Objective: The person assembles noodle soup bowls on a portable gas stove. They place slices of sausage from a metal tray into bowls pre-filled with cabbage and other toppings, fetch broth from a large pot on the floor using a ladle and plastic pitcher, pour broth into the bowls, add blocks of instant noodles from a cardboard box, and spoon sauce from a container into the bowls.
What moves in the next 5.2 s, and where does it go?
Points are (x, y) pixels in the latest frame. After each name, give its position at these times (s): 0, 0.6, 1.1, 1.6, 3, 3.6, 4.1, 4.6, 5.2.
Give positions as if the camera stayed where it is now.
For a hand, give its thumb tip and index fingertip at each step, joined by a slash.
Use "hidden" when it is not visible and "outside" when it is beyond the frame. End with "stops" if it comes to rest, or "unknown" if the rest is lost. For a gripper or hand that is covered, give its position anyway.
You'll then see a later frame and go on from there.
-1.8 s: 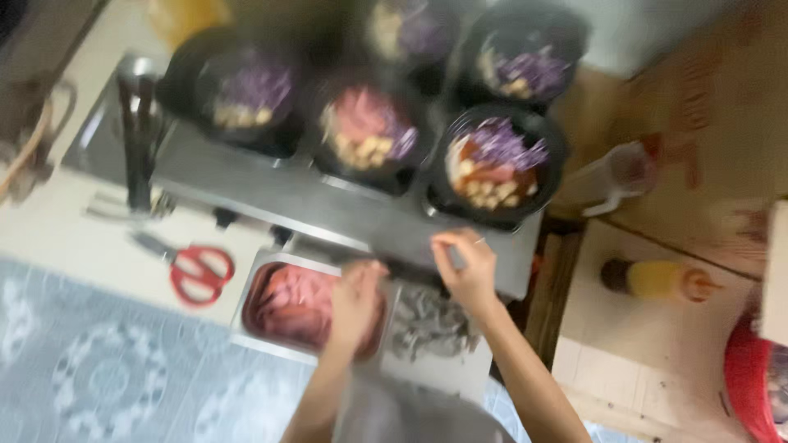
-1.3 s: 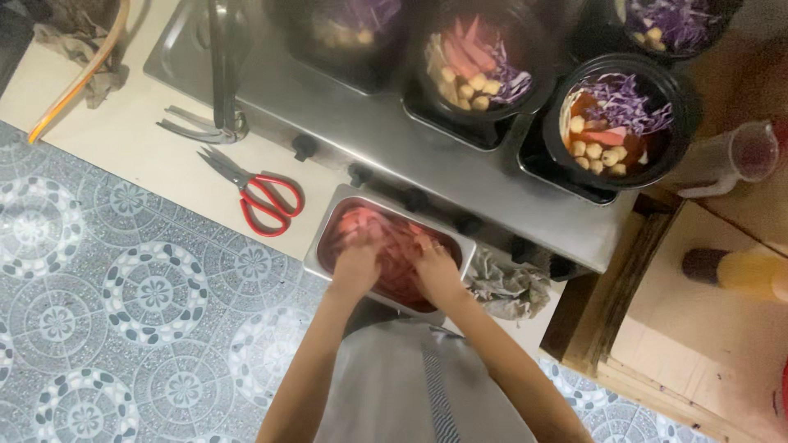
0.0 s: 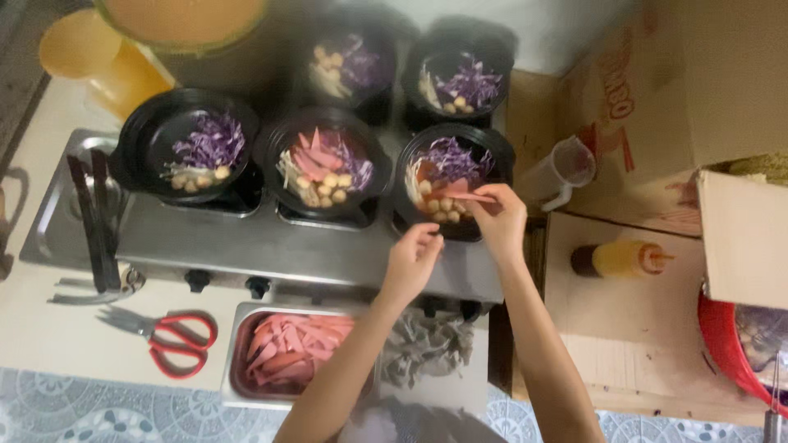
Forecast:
pink sausage slice: (469, 197) (450, 165) (450, 165) (450, 165) hidden hidden hidden hidden hidden
pink sausage slices: hidden hidden hidden (349, 317) (441, 162) (443, 137) stops
left hand: (439, 239)/(436, 229) (368, 279)/(367, 268) (337, 322)/(328, 324) (340, 306)/(336, 306) (412, 228)/(414, 226) (284, 280)/(293, 285) (336, 311)/(329, 307) (303, 319)/(301, 313) (317, 328)/(301, 297)
right hand: (468, 201)/(475, 196) (484, 228)/(486, 217) (382, 330)/(365, 318) (374, 312)/(373, 302) (443, 167)/(446, 154) (388, 300)/(381, 289) (382, 315)/(358, 308) (375, 303)/(366, 293) (364, 320)/(353, 301)

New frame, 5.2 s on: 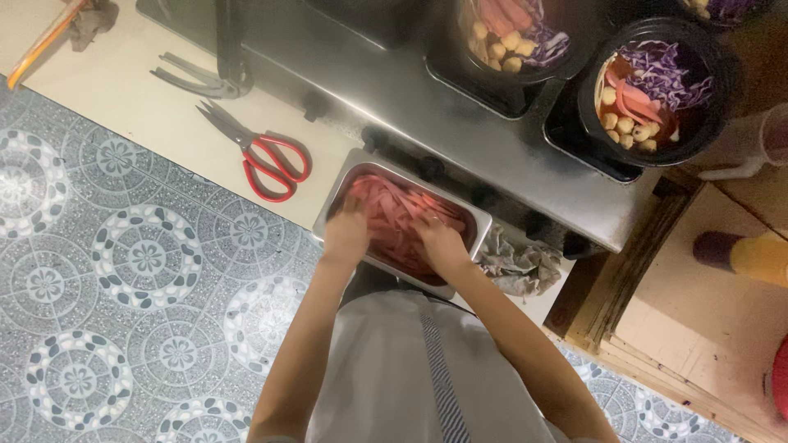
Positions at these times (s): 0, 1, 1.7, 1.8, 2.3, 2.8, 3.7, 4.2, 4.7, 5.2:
metal tray of sausage slices: (401, 224) (401, 224) (401, 224) (401, 224) (401, 224) (405, 243) (629, 367) (702, 348) outside outside
pink sausage slices: hidden (540, 205) (626, 105) (633, 104) (672, 105) stops
left hand: (370, 233)/(365, 199) (491, 228)/(491, 212) (520, 186)/(516, 177) (513, 187)/(508, 178) (434, 182)/(436, 188) (332, 210)/(320, 218) (513, 285)/(516, 279) (589, 270)/(565, 261) (573, 270)/(566, 249) (532, 247)/(526, 207)
right hand: (416, 244)/(412, 222) (513, 201)/(512, 199) (575, 127)/(587, 113) (579, 127)/(594, 112) (501, 214)/(500, 210) (448, 260)/(459, 273) (623, 369)/(608, 378) (686, 344)/(681, 348) (670, 326)/(709, 322) (663, 235)/(748, 207)

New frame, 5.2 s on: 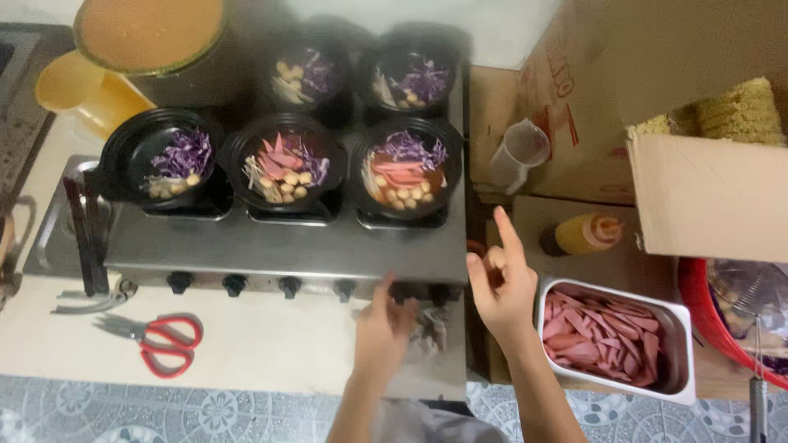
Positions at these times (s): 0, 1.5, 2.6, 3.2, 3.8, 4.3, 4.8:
left hand: (413, 304)/(394, 274) (466, 334)/(460, 293) (511, 370)/(496, 321) (482, 351)/(475, 307) (363, 303)/(419, 283) (359, 321)/(340, 293) (297, 394)/(300, 383)
right hand: (474, 254)/(504, 210) (488, 317)/(496, 296) (559, 311)/(568, 312) (544, 309)/(552, 305) (396, 383)/(382, 333) (369, 307)/(337, 306) (311, 393)/(307, 397)

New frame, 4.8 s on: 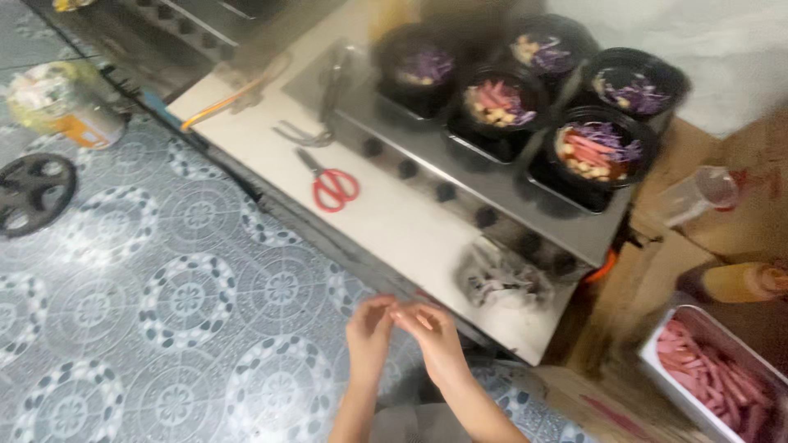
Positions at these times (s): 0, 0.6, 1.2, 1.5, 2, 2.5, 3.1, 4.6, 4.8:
yellow plastic pitcher: (392, 15) (392, 15) (392, 15) (392, 15) (392, 15) (424, 31) outside outside outside
left hand: (389, 311)/(393, 306) (229, 338)/(247, 332) (189, 244)/(204, 247) (224, 189)/(240, 204) (338, 128)/(335, 114) (374, 98)/(372, 87) (234, 73)/(236, 67) outside outside
right hand: (405, 315)/(397, 317) (272, 307)/(268, 305) (271, 209)/(266, 211) (313, 175)/(307, 171) (410, 91)/(425, 90) (434, 69)/(427, 81) (318, 51)/(312, 71) outside outside

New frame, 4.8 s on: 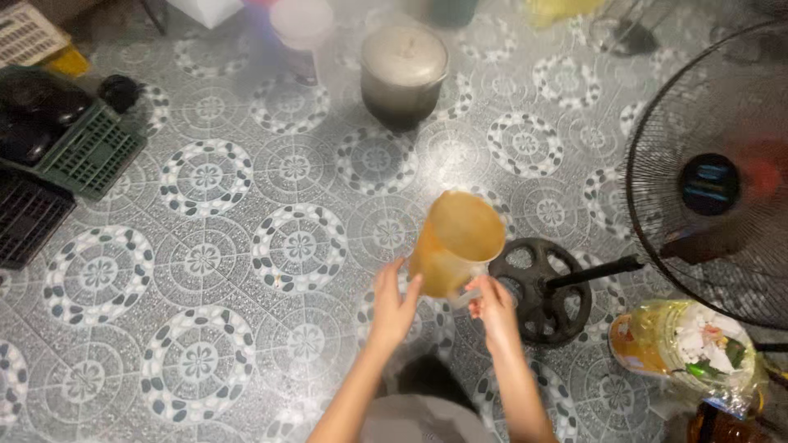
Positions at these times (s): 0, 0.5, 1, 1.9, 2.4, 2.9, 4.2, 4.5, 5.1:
yellow plastic pitcher: (456, 244) (487, 114) (475, 11) outside outside outside outside outside outside
round metal pot lid: (405, 54) (405, 54) (405, 54) (386, 73) (382, 75) (341, 90) outside outside outside
left hand: (418, 277)/(400, 257) (454, 141)/(440, 130) (435, 53)/(421, 50) (394, 78)/(388, 80) (387, 81)/(384, 83) (344, 101)/(341, 106) outside outside outside
right hand: (483, 280)/(471, 285) (502, 165)/(492, 172) (492, 65)/(482, 74) (461, 0)/(455, 7) outside/(460, 2) (422, 12)/(424, 22) outside outside outside

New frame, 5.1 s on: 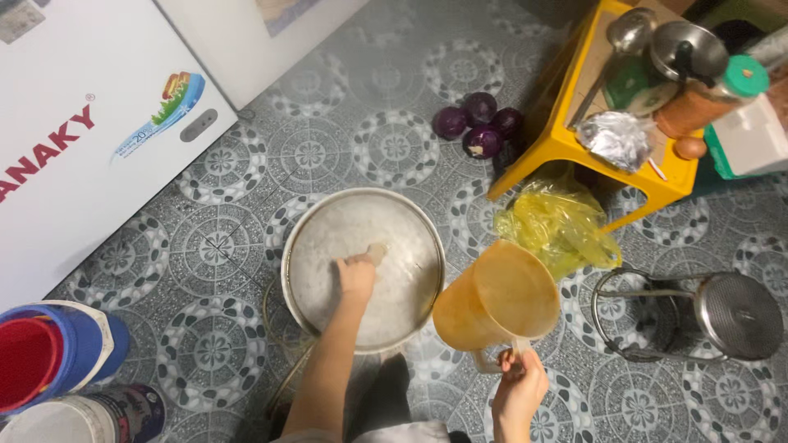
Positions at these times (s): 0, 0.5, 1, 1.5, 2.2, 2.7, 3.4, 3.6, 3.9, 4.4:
yellow plastic pitcher: (497, 299) (493, 271) (550, 161) (534, 111) (492, 112) outside outside outside outside outside
round metal pot lid: (363, 271) (362, 267) (326, 274) stops
long steel ladle: (609, 64) (609, 64) (609, 64) (609, 64) (603, 88) (679, 45) outside outside outside outside
left hand: (369, 266)/(364, 259) (369, 274)/(359, 264) (524, 207)/(519, 205) (522, 134)/(516, 143) (479, 124)/(475, 133) (562, 33)/(557, 31) (714, 422)/(708, 423) outside outside outside
right hand: (529, 354)/(514, 361) (523, 320)/(509, 329) (552, 205)/(540, 206) (563, 139)/(557, 136) (548, 143)/(548, 158) (602, 145)/(604, 146) outside outside outside outside

